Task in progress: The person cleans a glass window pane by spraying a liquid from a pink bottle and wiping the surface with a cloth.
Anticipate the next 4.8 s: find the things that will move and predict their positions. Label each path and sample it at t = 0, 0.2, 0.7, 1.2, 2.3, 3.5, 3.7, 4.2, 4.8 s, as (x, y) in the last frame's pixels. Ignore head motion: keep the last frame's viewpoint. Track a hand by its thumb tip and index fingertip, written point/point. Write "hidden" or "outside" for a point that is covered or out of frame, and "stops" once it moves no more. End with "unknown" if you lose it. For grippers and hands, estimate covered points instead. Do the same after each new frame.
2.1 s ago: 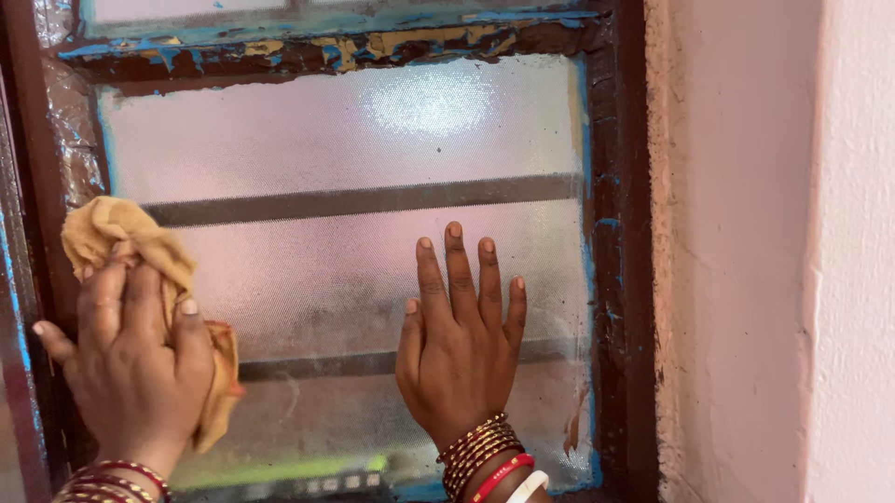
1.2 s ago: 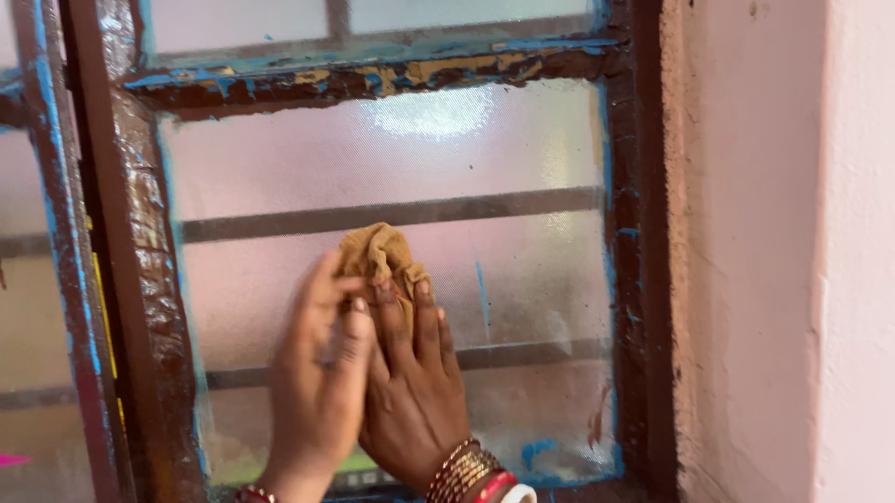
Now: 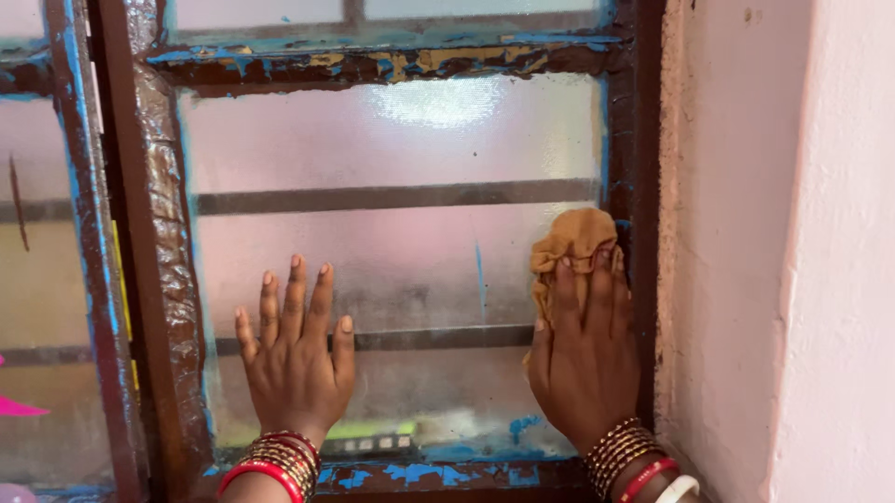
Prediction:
tan cleaning cloth: (578, 263) (548, 230) (336, 209) (343, 350) (325, 277) (375, 36) outside outside outside
pink spray bottle: (14, 447) (14, 447) (14, 447) (14, 447) hidden (199, 36) (192, 17) (202, 24) (181, 36)
left hand: (343, 320)/(324, 267) (347, 320)/(329, 266) (239, 320)/(205, 268) (10, 421)/outside (124, 280)/(105, 239) outside outside outside outside
right hand: (535, 323)/(559, 259) (509, 291)/(542, 226) (332, 288)/(324, 218) (380, 403)/(325, 357) (326, 312)/(304, 282) (376, 26)/outside outside outside outside

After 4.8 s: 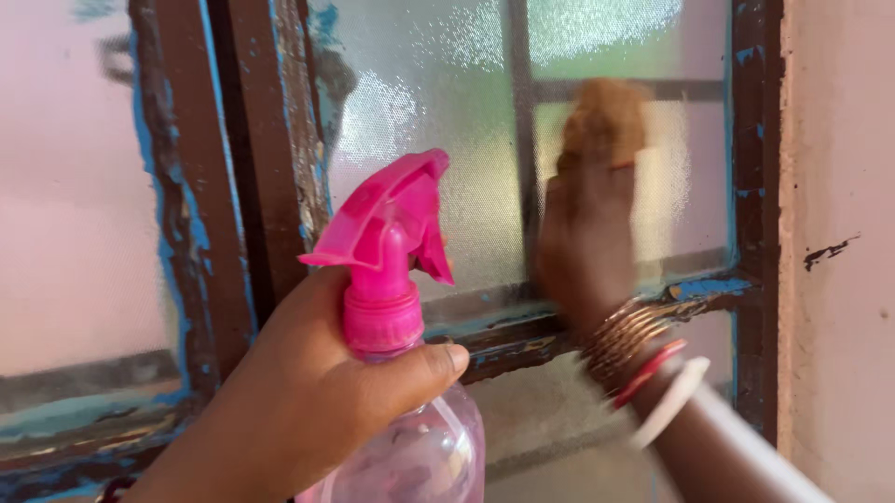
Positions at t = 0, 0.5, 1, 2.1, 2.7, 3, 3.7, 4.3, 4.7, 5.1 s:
tan cleaning cloth: (604, 129) (540, 160) (618, 124) (682, 99) (733, 73) (714, 146) (561, 157) (365, 158) (344, 219) (612, 56)
pink spray bottle: (389, 349) (339, 370) (449, 360) (396, 376) (400, 377) (431, 387) (364, 435) (365, 455) (351, 453) (347, 442)
left hand: (451, 355)/(420, 289) (391, 381)/(370, 290) (494, 362)/(476, 291) (450, 398)/(427, 313) (458, 388)/(431, 319) (477, 399)/(441, 338) (423, 461)/(388, 356) (434, 472)/(384, 370) (415, 471)/(360, 358) (409, 465)/(363, 357)
right hand: (556, 187)/(578, 112) (518, 236)/(518, 163) (577, 181)/(617, 114) (613, 143)/(645, 77) (677, 122)/(706, 51) (667, 177)/(696, 124) (545, 215)/(536, 182) (397, 212)/(344, 152) (353, 300)/(301, 207) (578, 124)/(586, 60)

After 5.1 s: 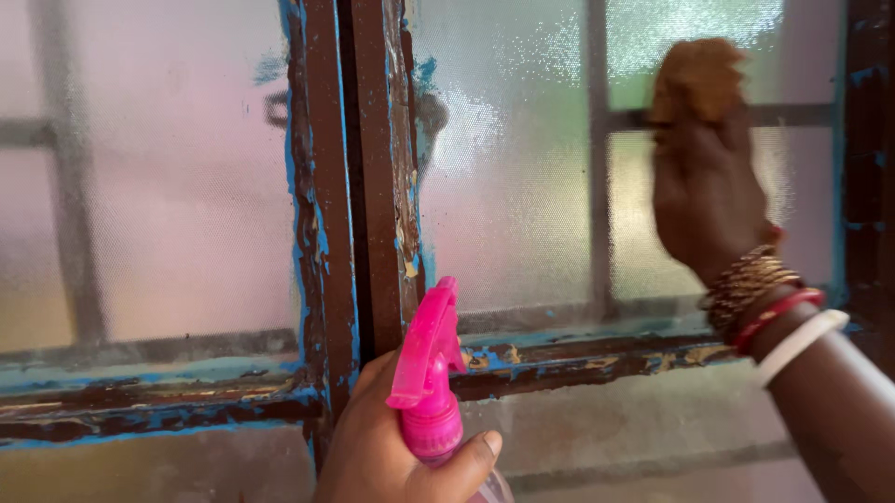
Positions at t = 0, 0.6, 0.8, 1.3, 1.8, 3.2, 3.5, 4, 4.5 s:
tan cleaning cloth: (699, 87) (652, 200) (775, 135) (581, 19) (844, 118) (539, 227) (540, 220) (657, 139) (706, 108)
pink spray bottle: (434, 419) (603, 413) (588, 387) (577, 350) (518, 385) outside outside hidden hidden
left hand: (485, 444)/(451, 349) (645, 400)/(603, 329) (627, 374)/(589, 320) (635, 372)/(584, 252) (567, 406)/(529, 302) outside outside outside outside
right hand: (662, 150)/(673, 90) (639, 269)/(619, 216) (700, 191)/(727, 113) (571, 74)/(563, 68) (776, 162)/(796, 104) (527, 295)/(506, 226) (528, 295)/(507, 222) (616, 202)/(618, 127) (671, 165)/(665, 116)

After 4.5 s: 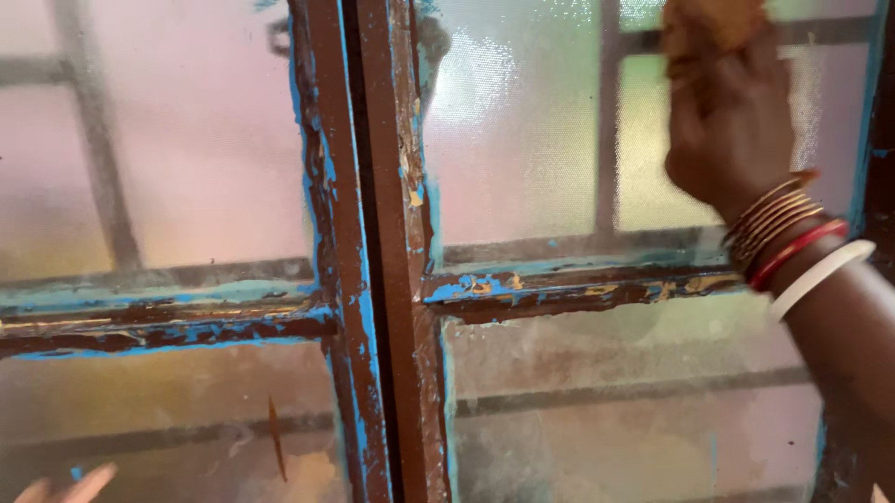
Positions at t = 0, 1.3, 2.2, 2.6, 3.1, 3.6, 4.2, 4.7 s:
tan cleaning cloth: (716, 28) (589, 91) (804, 88) (691, 108) (743, 57) (512, 133) (502, 61) (479, 134)
left hand: (235, 437)/(184, 409) (495, 42)/(463, 8) (493, 126)/(494, 60) (528, 170)/(493, 93) (576, 229)/(556, 113) (577, 232)/(539, 102) (591, 142)/(522, 38) (535, 214)/(506, 129)
right hand: (676, 93)/(673, 39) (607, 160)/(592, 128) (749, 138)/(775, 50) (674, 167)/(707, 87) (681, 119)/(712, 24) (685, 20)/(637, 64) (703, 97)/(706, 38) (709, 103)/(709, 45)

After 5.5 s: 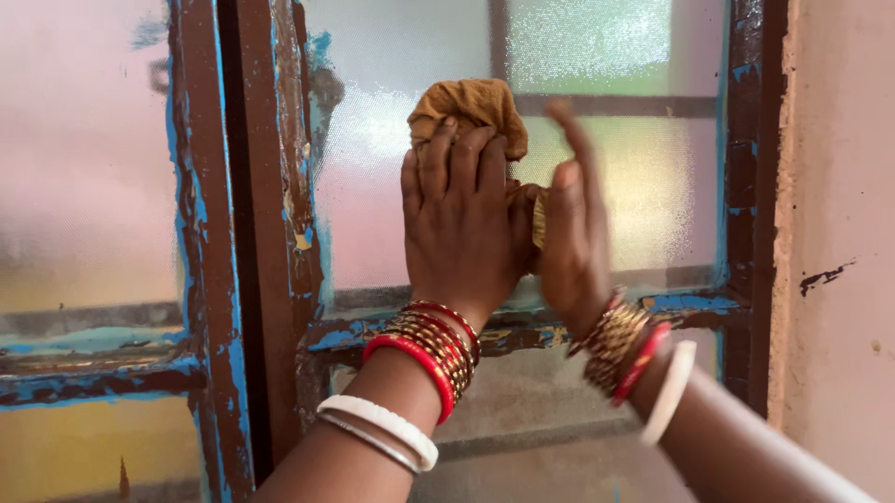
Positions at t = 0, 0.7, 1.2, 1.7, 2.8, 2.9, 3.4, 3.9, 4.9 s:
tan cleaning cloth: (473, 137) (544, 87) (618, 156) (606, 186) (708, 134) (700, 167) (464, 149) (685, 177) (722, 280)
left hand: (523, 193)/(493, 139) (429, 202)/(413, 133) (437, 218)/(413, 150) (413, 225)/(401, 159) (424, 218)/(400, 156) (427, 219)/(404, 157) (414, 222)/(410, 160) (438, 243)/(422, 177) (448, 292)/(434, 234)
right hand: (564, 171)/(562, 114) (527, 138)/(559, 78) (588, 184)/(637, 119) (573, 229)/(598, 168) (671, 162)/(690, 109) (671, 189)/(702, 145) (437, 223)/(425, 150) (638, 216)/(646, 213) (699, 299)/(707, 266)

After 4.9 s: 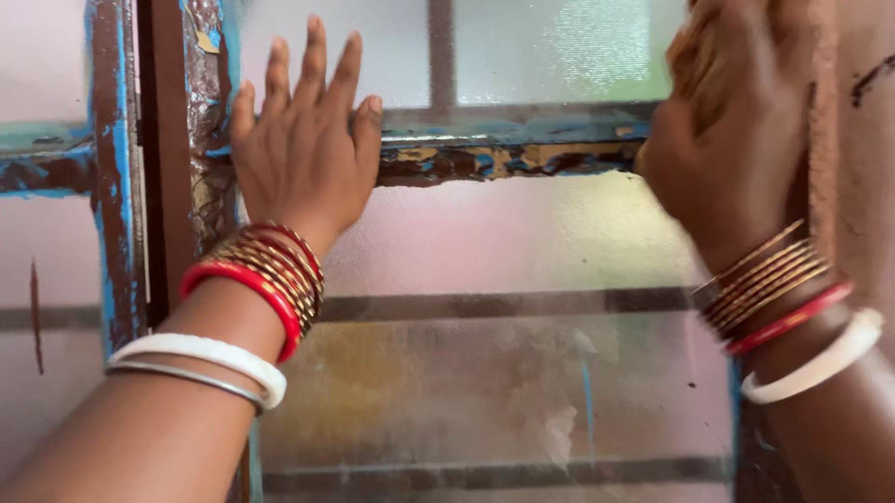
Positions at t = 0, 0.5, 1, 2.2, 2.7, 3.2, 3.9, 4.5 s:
tan cleaning cloth: (720, 63) (499, 262) (704, 204) (448, 213) (393, 294) (308, 366) (493, 323) (735, 250)
left hand: (369, 105)/(351, 35) (384, 206)/(358, 132) (387, 209)/(358, 139) (501, 274)/(466, 205) (435, 343)/(408, 289) (363, 420)/(345, 364) (576, 382)/(486, 295) (360, 340)/(320, 267)
right hand: (693, 104)/(697, 45) (498, 333)/(488, 265) (614, 251)/(673, 176) (560, 250)/(564, 179) (564, 251)/(567, 182) (567, 253)/(567, 187) (514, 409)/(517, 315) (677, 305)/(721, 226)

